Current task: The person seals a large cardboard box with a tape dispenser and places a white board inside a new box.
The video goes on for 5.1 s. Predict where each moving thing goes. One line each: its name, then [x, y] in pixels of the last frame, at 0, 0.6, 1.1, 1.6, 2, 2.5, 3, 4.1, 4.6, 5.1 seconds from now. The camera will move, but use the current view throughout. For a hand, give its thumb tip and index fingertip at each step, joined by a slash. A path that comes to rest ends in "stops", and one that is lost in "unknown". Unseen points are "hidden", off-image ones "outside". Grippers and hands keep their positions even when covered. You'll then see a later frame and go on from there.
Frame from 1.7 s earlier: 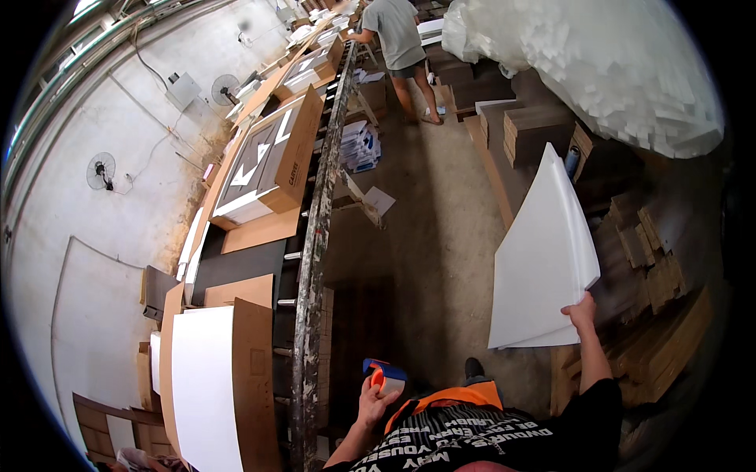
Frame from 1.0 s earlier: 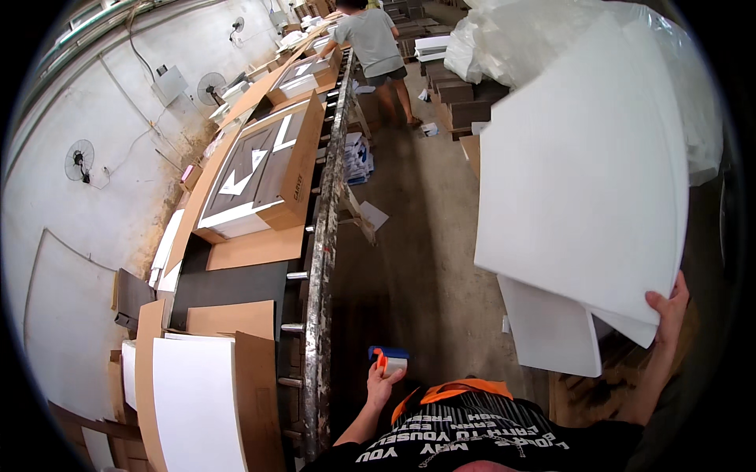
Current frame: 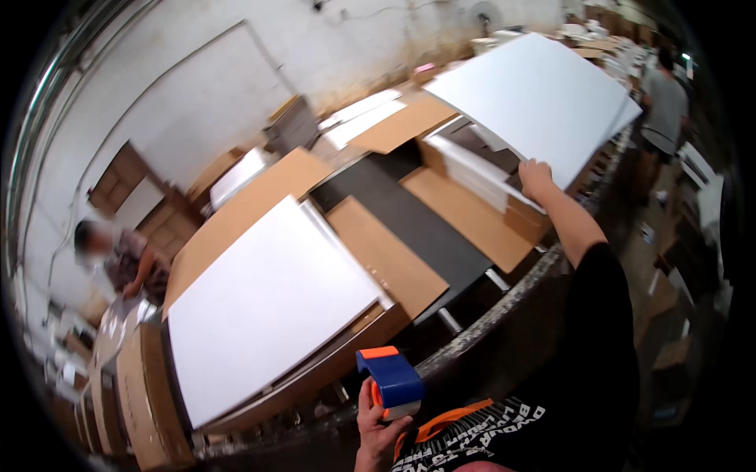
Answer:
blue and orange tape dispenser: [391, 381] [407, 338] [440, 263] stops
bunch of white foam sheets: [537, 104] [520, 148] stops
single white foam board: [578, 344] [578, 344] [578, 344] [559, 400] [599, 380] [574, 470] [566, 471] stops
large GARVEE cardboard box: [283, 301] [283, 301] [283, 301] [277, 280] [297, 298] [294, 320] [278, 325] [265, 375] [248, 358] [230, 339]
large white liner sheet: [269, 307] [269, 307] [269, 307] [269, 307] [269, 307] [269, 307] [269, 307] [269, 307] [242, 371] [239, 348]
left hand: [415, 419]/[401, 397] [415, 368]/[412, 346] [321, 371]/[302, 340] [303, 364]/[287, 342] [319, 355]/[297, 341] [325, 358]/[303, 332] [281, 401]/[249, 374] [203, 408]/[199, 406] [191, 411]/[193, 422] [188, 407]/[191, 410]
right hand: [524, 185]/[522, 165] [418, 342]/[411, 309] [468, 289]/[478, 276] [516, 416]/[529, 420] [580, 412]/[592, 408] outside [529, 431]/[544, 413] [373, 338]/[373, 303] unknown

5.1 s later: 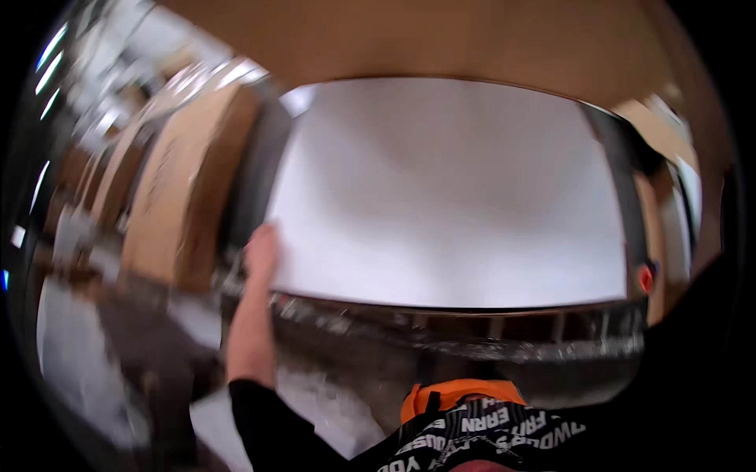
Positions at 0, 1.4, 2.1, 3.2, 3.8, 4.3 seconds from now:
large GARVEE cardboard box: [449, 177] [439, 172] [424, 180] [411, 206] [424, 207] [398, 202]
large white liner sheet: [449, 195] [436, 204] [427, 198] hidden [478, 303] hidden
left hand: [271, 230]/[267, 233] [234, 235]/[234, 248] [266, 248]/[249, 243] [310, 286]/[301, 264] [430, 363]/[441, 298] [411, 321]/[437, 255]
right hand: outside outside outside [448, 326]/[445, 261] [508, 322]/[506, 303] [523, 320]/[532, 310]

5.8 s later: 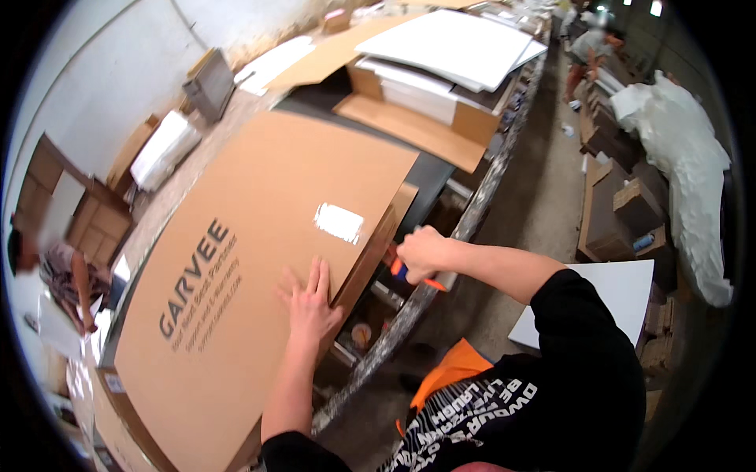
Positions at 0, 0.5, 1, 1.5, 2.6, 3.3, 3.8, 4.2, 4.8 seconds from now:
blue and orange tape dispenser: [411, 270] [421, 301] [252, 303] [329, 372] [294, 449] [275, 421] [267, 402] [263, 410] [353, 276]
left hand: [340, 308]/[324, 257] [324, 339]/[291, 293] [289, 390]/[266, 356] [279, 406]/[253, 376] [242, 439]/[220, 421] [203, 464]/[206, 463] [221, 458]/[214, 459] [224, 428]/[204, 418] [247, 425]/[214, 409]
right hand: [413, 268]/[412, 259] [427, 310]/[419, 287] [240, 316]/[240, 295] [334, 393]/[331, 377] [293, 461]/[278, 448] [296, 437]/[255, 444] [283, 413]/[254, 415] [282, 421]/[256, 420] [380, 275]/[346, 290]

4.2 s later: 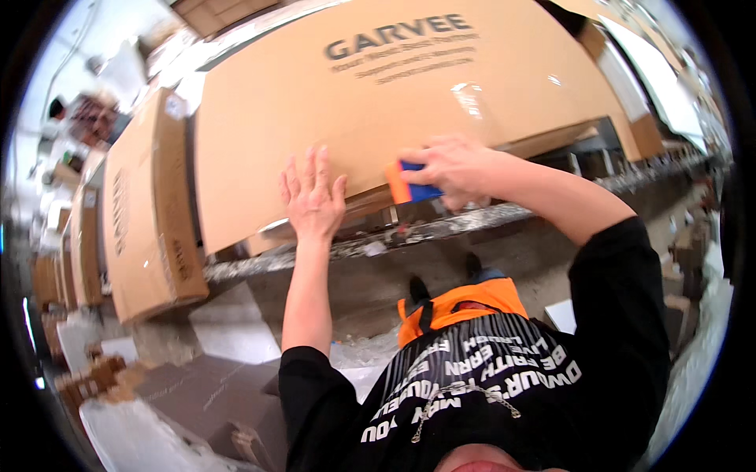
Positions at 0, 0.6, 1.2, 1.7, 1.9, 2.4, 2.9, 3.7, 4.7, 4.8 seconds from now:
blue and orange tape dispenser: [416, 182] [531, 152] [563, 162] [579, 178] [567, 169] [442, 182] [357, 174] [459, 224] [461, 192] [482, 206]
left hand: [328, 185]/[315, 160] [365, 193]/[339, 156] [575, 131]/[557, 92] [380, 201]/[336, 151] [311, 230]/[273, 179] unknown
right hand: [449, 198]/[414, 183] [591, 146]/[567, 134] [593, 146]/[585, 132] [606, 183]/[579, 160] [579, 169]/[557, 132] [417, 188]/[400, 143] [260, 183]/[277, 174] [442, 245]/[453, 225] [502, 204]/[502, 188] [518, 213]/[514, 182]

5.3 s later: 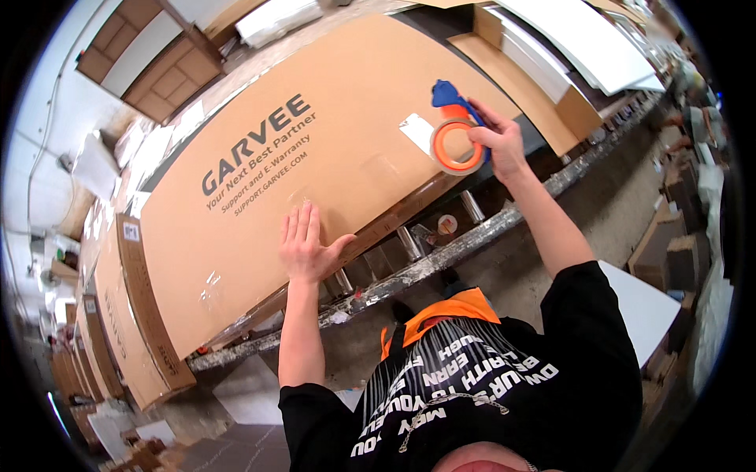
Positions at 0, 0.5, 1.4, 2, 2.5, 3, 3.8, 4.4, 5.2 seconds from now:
blue and orange tape dispenser: [456, 130] [407, 134] [362, 197] [286, 205] [286, 205] [286, 205] [286, 205] [286, 205] [422, 193]
large GARVEE cardboard box: [319, 177] [295, 187] [284, 182] [304, 205] [306, 204] [316, 240] [297, 278] [272, 286] [274, 282]
left hand: [336, 232]/[312, 208] [267, 275]/[250, 281] [202, 260]/[199, 251] [359, 219]/[331, 203] [344, 246]/[315, 231] [317, 348]/[290, 325] [326, 382]/[293, 377] [368, 354]/[352, 318] [376, 338]/[360, 304]
right hand: [470, 134]/[467, 103] [402, 121]/[386, 106] [326, 205]/[328, 190] [363, 70]/[375, 63] [376, 72]/[389, 72] [444, 174]/[460, 170] [466, 299]/[459, 293] [388, 305]/[398, 278] [379, 288]/[374, 258]

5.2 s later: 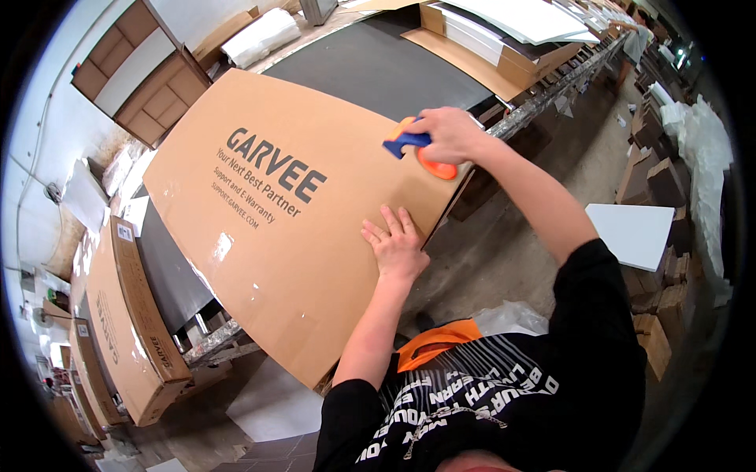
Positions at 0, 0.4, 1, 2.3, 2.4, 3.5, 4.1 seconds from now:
blue and orange tape dispenser: [422, 147] [469, 222] [464, 285] [466, 265] [466, 253] [376, 280] [346, 355]
left hand: [417, 252]/[397, 211] [410, 262]/[393, 220] [357, 332]/[335, 292] [439, 238]/[402, 191] [440, 228]/[406, 183] [437, 208]/[431, 201] [346, 357]/[351, 341]
right hand: [423, 153]/[412, 136] [486, 219]/[480, 212] [467, 307]/[469, 298] [495, 261]/[485, 232] [497, 246]/[485, 217] [429, 261]/[426, 240] [335, 400]/[349, 372]

